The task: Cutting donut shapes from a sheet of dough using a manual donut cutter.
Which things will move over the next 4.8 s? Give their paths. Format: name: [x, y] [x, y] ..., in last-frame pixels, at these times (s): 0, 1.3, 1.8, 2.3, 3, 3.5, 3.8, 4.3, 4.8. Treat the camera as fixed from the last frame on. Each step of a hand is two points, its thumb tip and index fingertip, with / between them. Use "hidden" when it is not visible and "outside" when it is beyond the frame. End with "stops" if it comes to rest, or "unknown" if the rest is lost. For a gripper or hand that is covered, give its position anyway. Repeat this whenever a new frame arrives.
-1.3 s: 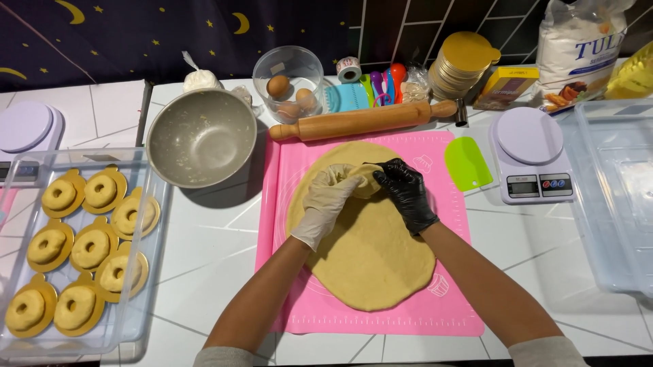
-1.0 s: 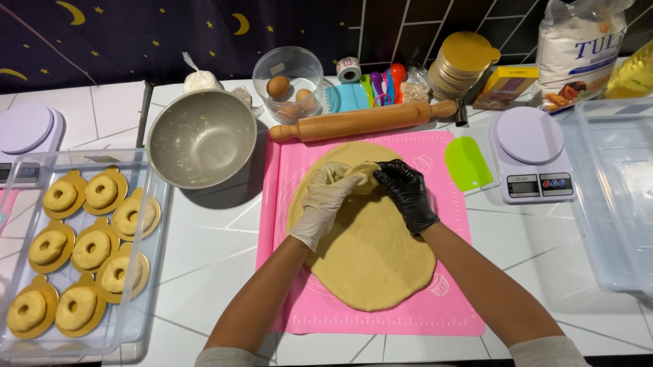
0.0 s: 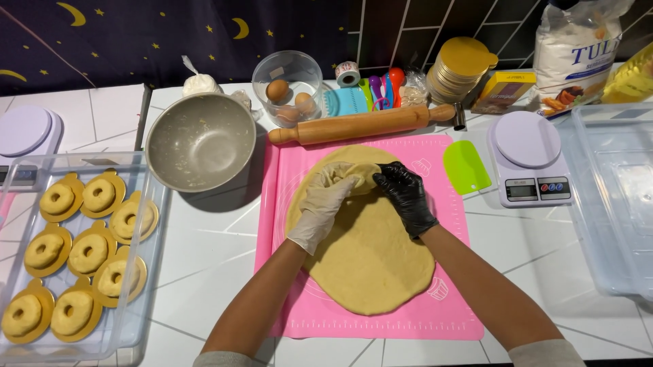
small round piece of dough: [363, 178] [367, 181] [371, 175] [362, 184] [342, 202] [344, 202] [336, 197] [334, 199] [342, 197]
left hand: [368, 175]/[359, 168] [365, 180]/[361, 174] [361, 177]/[360, 174] [328, 161]/[353, 155] [330, 154]/[374, 157] [316, 157]/[369, 157] [308, 155]/[368, 153] [324, 152]/[360, 152] [317, 164]/[360, 156]
right hand: [370, 176]/[373, 170] [375, 173]/[376, 167] [360, 187]/[369, 166] [363, 182]/[370, 165] [345, 240]/[342, 201] [361, 212]/[346, 194] [343, 237]/[337, 199] [341, 234]/[334, 206] [340, 243]/[331, 209]

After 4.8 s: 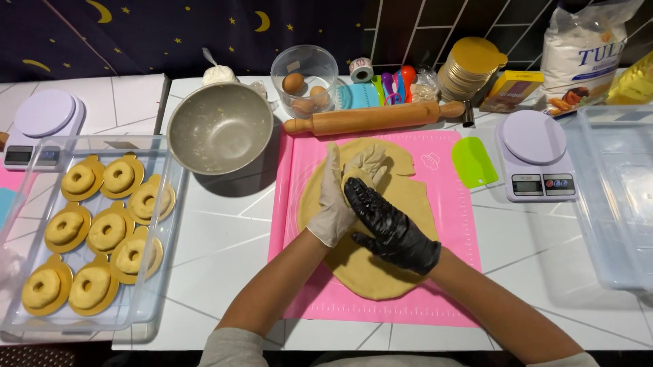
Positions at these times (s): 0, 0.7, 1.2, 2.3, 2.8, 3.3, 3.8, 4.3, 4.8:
small round piece of dough: [354, 187] [359, 190] [353, 192] [364, 195] [378, 176] [379, 177] [378, 172] [375, 168] [384, 162]
left hand: [331, 155]/[371, 149] [334, 153]/[381, 151] [333, 148]/[366, 151] [340, 150]/[372, 160] [375, 160]/[371, 163] [368, 169]/[368, 165] [368, 160]/[366, 163] [367, 160]/[365, 158] [350, 139]/[363, 147]
right hand: [352, 230]/[345, 196] [360, 215]/[352, 184] [350, 220]/[348, 185] [373, 185]/[369, 161] [387, 167]/[390, 158] [386, 165]/[389, 155] [388, 164]/[390, 154] [384, 174]/[392, 160] [396, 162]/[401, 152]

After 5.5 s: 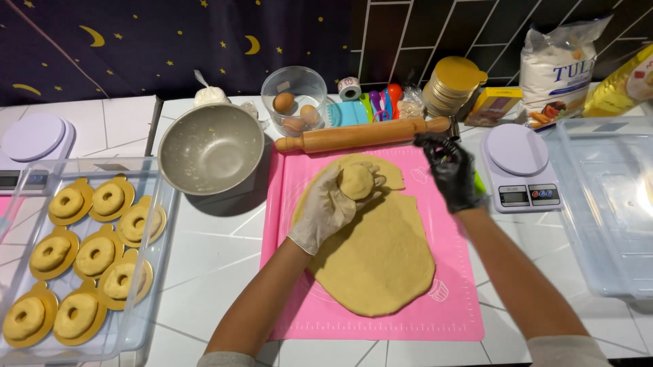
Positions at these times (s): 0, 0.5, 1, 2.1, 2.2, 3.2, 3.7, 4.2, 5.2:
small round piece of dough: [356, 181] [348, 180] [348, 179] [349, 177] [352, 178] [358, 194] [352, 194] [345, 199] [354, 216]
round gold cardboard base with tab: [458, 72] [458, 72] [455, 73] [464, 62] [434, 102] [374, 180] [361, 188] [352, 184] [351, 186]
left hand: [341, 164]/[367, 162] [335, 164]/[363, 166] [336, 162]/[364, 167] [338, 180]/[362, 168] [338, 176]/[368, 171] [341, 156]/[358, 166] [322, 160]/[337, 174] [329, 164]/[362, 169] [332, 165]/[370, 162]
right hand: [427, 147]/[421, 135] [482, 83]/[484, 68] [477, 87]/[479, 73] [496, 65]/[497, 59] [462, 105]/[463, 88] [397, 176]/[390, 164] [387, 183]/[379, 172] [370, 185]/[370, 160] [350, 217]/[352, 193]

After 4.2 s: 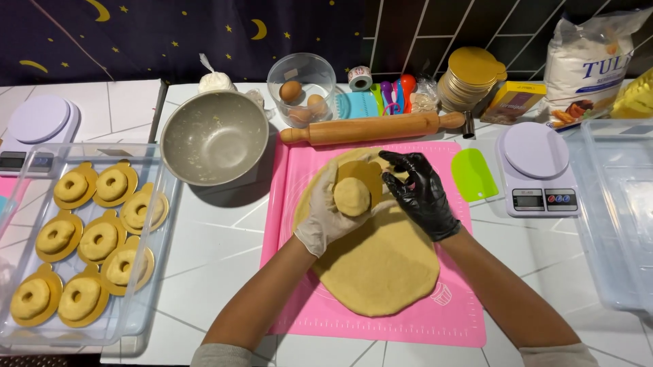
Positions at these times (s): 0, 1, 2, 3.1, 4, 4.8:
small round piece of dough: [351, 196] [360, 213] [368, 192] [348, 179] [353, 182] [347, 173]
round gold cardboard base with tab: [359, 185] [359, 185] [367, 195] [351, 178] [357, 178] [348, 171]
left hand: [336, 159]/[371, 166] [340, 159]/[379, 157] [353, 151]/[392, 170] [335, 146]/[361, 144] [334, 148]/[366, 141] [320, 150]/[352, 143]
right hand: [378, 181]/[379, 155] [356, 214]/[359, 190] [379, 179]/[373, 169] [357, 213]/[352, 181] [363, 208]/[355, 175] [351, 220]/[343, 194]

